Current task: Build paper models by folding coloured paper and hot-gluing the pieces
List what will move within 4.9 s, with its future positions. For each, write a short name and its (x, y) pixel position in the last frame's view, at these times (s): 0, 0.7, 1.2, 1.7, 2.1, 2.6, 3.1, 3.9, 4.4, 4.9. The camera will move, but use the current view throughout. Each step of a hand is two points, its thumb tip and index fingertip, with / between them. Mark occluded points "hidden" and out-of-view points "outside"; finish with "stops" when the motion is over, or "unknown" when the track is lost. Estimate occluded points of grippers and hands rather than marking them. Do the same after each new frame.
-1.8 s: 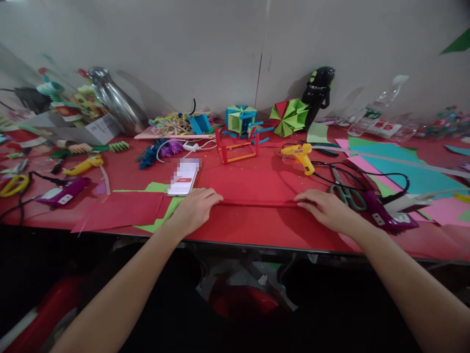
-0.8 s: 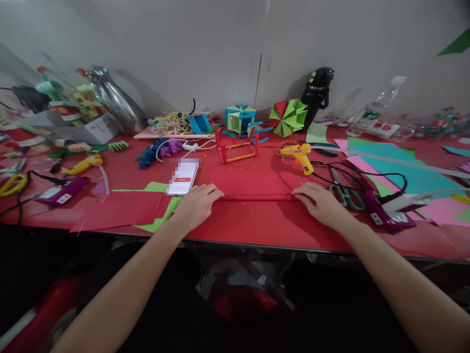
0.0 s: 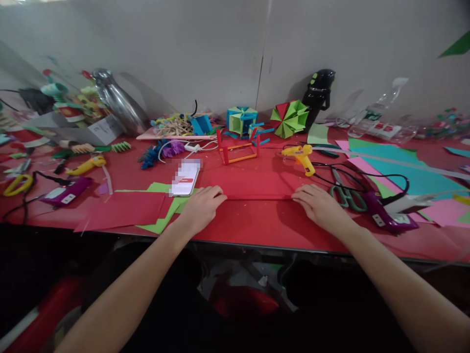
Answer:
left hand: (210, 203)/(224, 199) (242, 202)/(248, 200) (243, 202)/(249, 203) (237, 201)/(241, 201) (223, 200)/(232, 201) (226, 196)/(230, 199) (229, 197)/(235, 199) (239, 196)/(241, 200) (254, 198)/(250, 200) (254, 196)/(254, 198)
right hand: (298, 199)/(290, 200) (271, 201)/(262, 201) (273, 201)/(260, 202) (282, 202)/(279, 203) (289, 201)/(282, 204) (287, 197)/(286, 201) (287, 197)/(283, 198) (265, 196)/(265, 198) stops

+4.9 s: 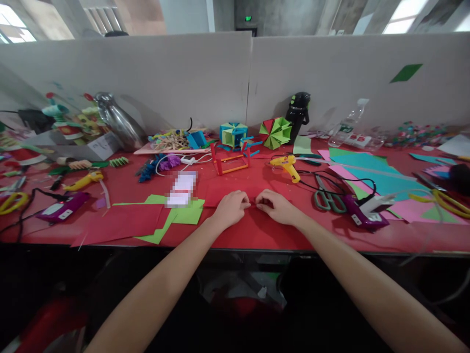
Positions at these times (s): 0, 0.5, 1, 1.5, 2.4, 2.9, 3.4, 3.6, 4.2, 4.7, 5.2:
left hand: (247, 204)/(248, 205) (246, 202)/(248, 204) (246, 202)/(247, 203) (240, 205)/(243, 207) (234, 207)/(233, 209) (228, 210)/(235, 209) (228, 213)/(235, 214) (229, 211)/(237, 212) (244, 209)/(247, 211) (240, 207)/(249, 207) (252, 211)/(255, 211)
right hand: (259, 204)/(257, 206) (269, 197)/(263, 196) (268, 208)/(254, 204) (257, 216)/(251, 204) (282, 208)/(279, 210) (283, 209)/(274, 207) (285, 211)/(273, 211) (276, 212)/(271, 210) (270, 207)/(262, 212) (269, 204)/(266, 209) (269, 202)/(266, 206)

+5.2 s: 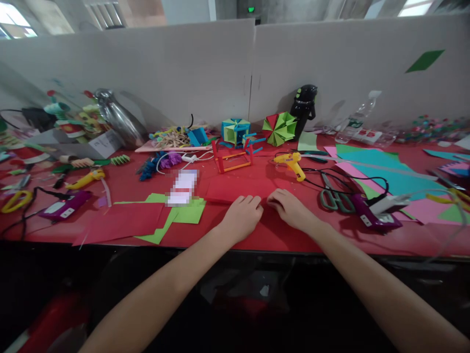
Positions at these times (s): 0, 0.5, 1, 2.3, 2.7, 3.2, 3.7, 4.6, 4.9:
left hand: (255, 211)/(257, 210) (266, 223)/(266, 206) (280, 237)/(272, 207) (278, 230)/(270, 206) (275, 232)/(267, 206) (234, 207)/(237, 207) (231, 204)/(231, 207) (250, 222)/(252, 202) (240, 214)/(242, 196)
right hand: (272, 202)/(269, 206) (287, 207)/(286, 209) (289, 210)/(284, 213) (287, 223)/(275, 214) (283, 219)/(272, 208) (274, 218)/(265, 205) stops

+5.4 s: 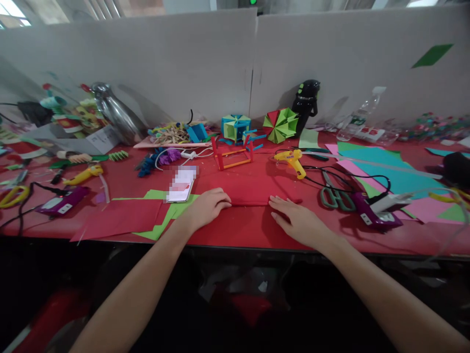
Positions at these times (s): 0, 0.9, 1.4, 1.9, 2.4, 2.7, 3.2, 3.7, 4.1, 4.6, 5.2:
left hand: (229, 202)/(231, 206) (221, 205)/(222, 207) (221, 209)/(233, 206) (219, 206)/(234, 204) (221, 204)/(233, 201) (222, 208)/(234, 203) (228, 204)/(230, 206) (226, 213)/(231, 205) (225, 206)/(232, 207) (224, 207)/(231, 206) (244, 216)/(238, 200)
right hand: (276, 213)/(267, 203) (276, 216)/(266, 203) (277, 213)/(267, 205) (281, 204)/(267, 202) (277, 201)/(267, 201) (268, 201)/(268, 204) (267, 200)/(266, 202) (266, 212)/(264, 204) (268, 202)/(262, 202) (273, 203)/(261, 201) (261, 211)/(257, 200)

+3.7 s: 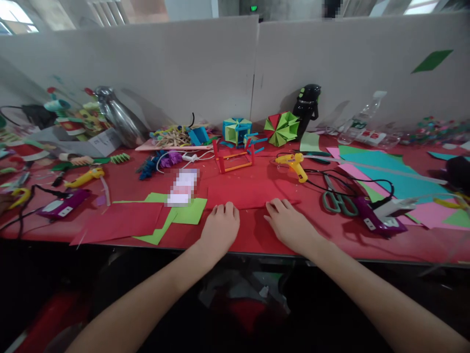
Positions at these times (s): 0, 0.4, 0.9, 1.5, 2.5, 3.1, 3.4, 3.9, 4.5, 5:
left hand: (228, 217)/(232, 209) (227, 209)/(234, 211) (225, 211)/(233, 210) (246, 220)/(240, 204) (231, 203)/(239, 204) (232, 206)/(237, 204) (236, 212)/(239, 204) (233, 207)/(239, 200) (233, 201)/(240, 202) (230, 203)/(239, 197)
right hand: (268, 216)/(266, 208) (270, 206)/(264, 206) (275, 207)/(263, 205) (263, 215)/(259, 204) (268, 202)/(260, 202) (273, 210)/(262, 201) (267, 214)/(262, 201) (267, 207)/(261, 198) (271, 199)/(263, 200) (274, 204)/(263, 199)

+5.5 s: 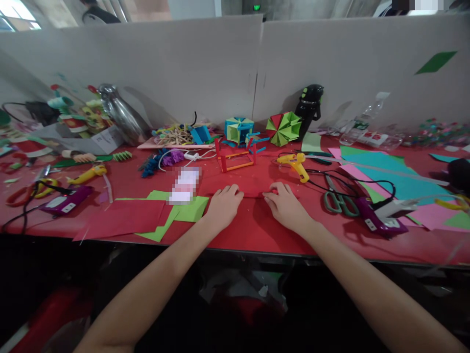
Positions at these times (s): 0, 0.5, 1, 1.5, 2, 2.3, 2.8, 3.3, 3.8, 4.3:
red paper sheet with creases: (254, 194) (257, 196) (287, 174) (287, 169) (306, 163) (243, 158) (245, 191) (235, 186) (238, 184) (253, 194)
left hand: (236, 199)/(240, 198) (234, 193)/(239, 197) (271, 185)/(266, 195) (276, 184)/(272, 192) (290, 180)/(282, 192) (240, 155)/(245, 158) (237, 171)/(234, 168) (239, 178)/(236, 165) (239, 174)/(238, 170) (245, 187)/(241, 174)
right hand: (269, 199)/(263, 195) (283, 193)/(278, 192) (292, 141)/(309, 100) (296, 139)/(301, 100) (325, 119)/(347, 61) (256, 201)/(256, 190) (255, 210)/(266, 217) (250, 221)/(251, 223) (244, 216)/(259, 209) (252, 205)/(257, 179)

